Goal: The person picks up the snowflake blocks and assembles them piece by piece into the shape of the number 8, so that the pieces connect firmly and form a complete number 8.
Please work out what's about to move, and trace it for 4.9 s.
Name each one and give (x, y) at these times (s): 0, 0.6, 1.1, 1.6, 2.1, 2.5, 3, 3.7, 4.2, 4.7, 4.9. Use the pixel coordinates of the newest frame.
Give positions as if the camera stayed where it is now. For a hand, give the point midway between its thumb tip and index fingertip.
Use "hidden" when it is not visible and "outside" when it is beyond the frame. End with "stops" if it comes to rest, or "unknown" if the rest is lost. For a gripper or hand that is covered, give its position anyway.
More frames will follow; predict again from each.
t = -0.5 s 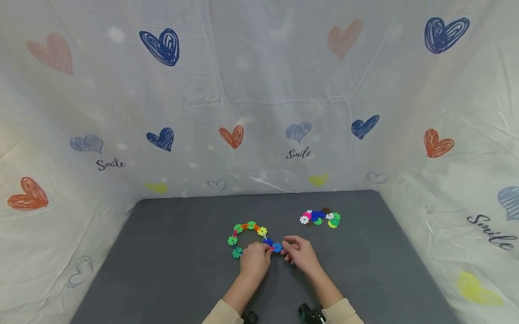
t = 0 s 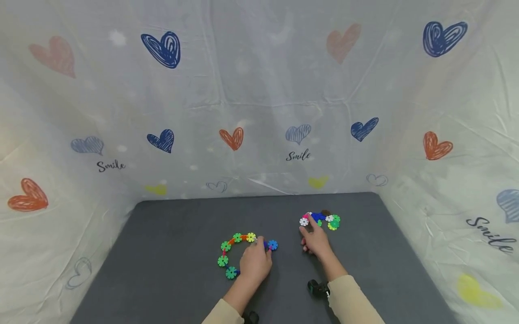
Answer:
multicolored snowflake block chain: (240, 240) (240, 241) (241, 241) (241, 241) (242, 241) (243, 241) (242, 241) (231, 245) stops
white snowflake block: (303, 221) (301, 231) (293, 250) (280, 251) (281, 251) (281, 252) (280, 251) (272, 244) (272, 243) (275, 247) (274, 247)
green snowflake block: (334, 224) (334, 224) (334, 224) (334, 224) (334, 224) (334, 224) (334, 224) (324, 227) (317, 229) (281, 248) (280, 249)
left hand: (265, 246) (272, 250) (272, 252) (273, 255) (272, 255) (273, 255) (271, 253) (267, 248) (270, 246) stops
right hand: (301, 222) (297, 230) (292, 252) (279, 253) (279, 255) (280, 255) (280, 252) (336, 224) (317, 231) (281, 247) (280, 246)

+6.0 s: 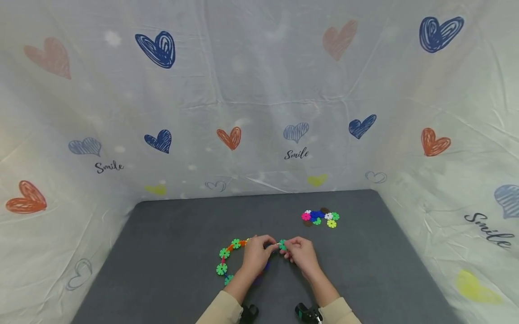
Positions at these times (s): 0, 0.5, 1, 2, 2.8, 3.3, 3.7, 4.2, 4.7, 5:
multicolored snowflake block chain: (236, 246) (247, 258) (256, 263) (259, 259) (260, 233) (258, 215) (257, 214) (257, 213) (259, 213) (266, 220)
light blue snowflake block: hidden (273, 250) (275, 249) (274, 243) (274, 221) (281, 198) (280, 195) (280, 194) (281, 194) (284, 204)
white snowflake block: (277, 245) (279, 248) (281, 247) (279, 239) (279, 217) (288, 193) (286, 191) (287, 190) (288, 189) (290, 199)
green snowflake block: (282, 245) (285, 248) (287, 246) (285, 236) (285, 214) (294, 190) (293, 188) (293, 186) (295, 186) (295, 195)
left hand: (277, 245) (268, 238) (250, 247) (263, 286) (260, 247) (261, 237) stops
right hand: (284, 243) (286, 246) (289, 244) (269, 276) (271, 242) (274, 235) (275, 234) (275, 236) (276, 236) (277, 231)

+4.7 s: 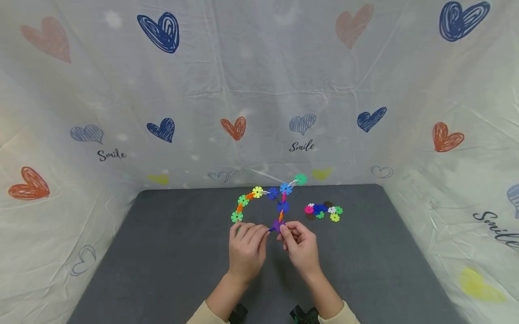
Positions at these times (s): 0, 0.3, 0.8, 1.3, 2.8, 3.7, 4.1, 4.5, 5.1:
multicolored snowflake block chain: (263, 207) (270, 214) (267, 210) (264, 219) (268, 260) stops
light blue snowflake block: (286, 188) (288, 198) (286, 194) (282, 209) (269, 233) (271, 233) (272, 230) (269, 230) (264, 229)
white snowflake block: (294, 183) (295, 193) (292, 190) (289, 207) (270, 227) (273, 224) (274, 222) (276, 228) (277, 228)
green snowflake block: (301, 180) (301, 189) (299, 186) (295, 205) (273, 222) (274, 222) (277, 215) (280, 222) (281, 222)
yellow snowflake block: (335, 217) (335, 217) (335, 217) (335, 217) (324, 222) (291, 223) (293, 216) (290, 223) (287, 223)
left hand: (267, 230) (265, 230) (268, 230) (269, 237) (254, 243) (268, 222) (273, 216) (275, 222) (276, 221)
right hand: (279, 230) (281, 225) (277, 230) (276, 240) (322, 225) (290, 224) (292, 218) (289, 224) (287, 222)

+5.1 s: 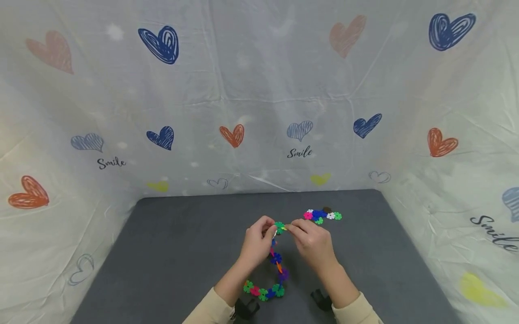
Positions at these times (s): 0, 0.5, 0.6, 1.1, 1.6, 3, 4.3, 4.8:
white snowflake block: (275, 234) (255, 227) (254, 227) hidden hidden hidden hidden hidden
green snowflake block: (279, 228) (254, 218) (253, 218) (256, 219) (267, 221) (273, 226) (274, 226) (269, 226)
yellow snowflake block: (285, 228) (258, 212) (257, 212) (262, 214) (273, 219) (280, 225) stops
light green snowflake block: (338, 216) (338, 216) (337, 217) (340, 227) (303, 220) (289, 220) (288, 220) (284, 221)
left hand: (274, 227) (250, 219) (251, 218) (259, 220) (268, 226) (275, 230) (269, 226) (265, 224)
right hand: (285, 228) (339, 214) (340, 215) (342, 229) (305, 220) (291, 219) (288, 221) (284, 223)

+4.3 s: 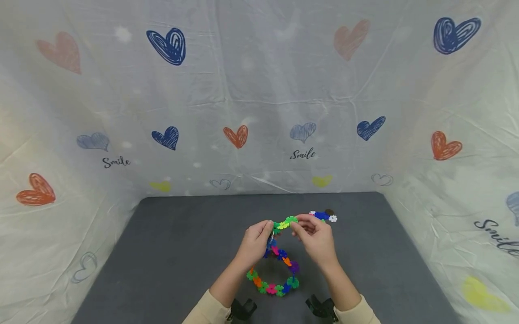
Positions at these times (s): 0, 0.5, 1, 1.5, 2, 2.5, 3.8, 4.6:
multicolored snowflake block chain: (274, 262) (269, 265) (268, 271) (269, 267) (274, 272) (275, 273) (274, 283) (275, 283)
light blue snowflake block: hidden hidden (267, 247) (259, 243) (264, 249) (264, 252) (265, 258) (267, 258)
white snowflake block: hidden hidden (269, 239) (256, 236) (262, 242) (263, 244) (265, 250) (267, 250)
green snowflake block: (277, 227) (272, 226) (272, 231) (256, 230) (260, 234) hidden hidden hidden
yellow snowflake block: (283, 225) (280, 225) (278, 230) (258, 225) (263, 229) hidden (271, 235) (273, 235)
light green snowflake block: (291, 221) (288, 222) (284, 229) (262, 221) (267, 225) (267, 228) (276, 232) (278, 234)
white snowflake block: (332, 218) (332, 218) (332, 218) (332, 218) (332, 223) (299, 234) (283, 232) (285, 233)
left hand: (272, 227) (268, 225) (267, 228) (250, 229) (253, 234) (263, 225) (274, 232) (275, 234)
right hand: (291, 222) (287, 224) (287, 231) (329, 220) (332, 224) (299, 235) (281, 234) (282, 235)

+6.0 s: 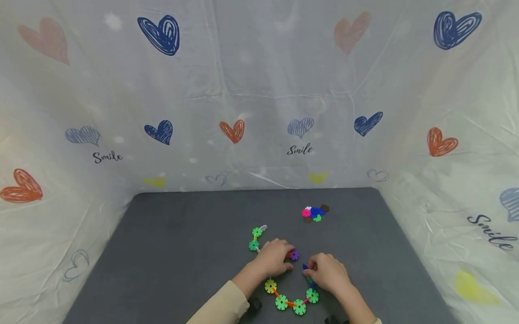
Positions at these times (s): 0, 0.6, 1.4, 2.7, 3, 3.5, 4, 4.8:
multicolored snowflake block chain: (286, 277) (287, 273) (288, 272) (284, 268) (288, 270) (283, 269) (283, 274) (261, 274)
light blue snowflake block: hidden hidden hidden hidden hidden (267, 256) (266, 256) (247, 249)
white snowflake block: hidden hidden hidden hidden hidden (260, 252) (264, 248) (246, 241)
green snowflake block: (254, 245) (252, 250) (253, 247) (247, 253) (251, 248) (254, 248) (261, 240) (247, 233)
left hand: (292, 258) (293, 254) (293, 252) (291, 249) (284, 240) (247, 255) (258, 241) (244, 232)
right hand: (304, 274) (298, 262) (299, 262) (297, 254) (299, 256) (282, 252) (280, 255) (259, 231)

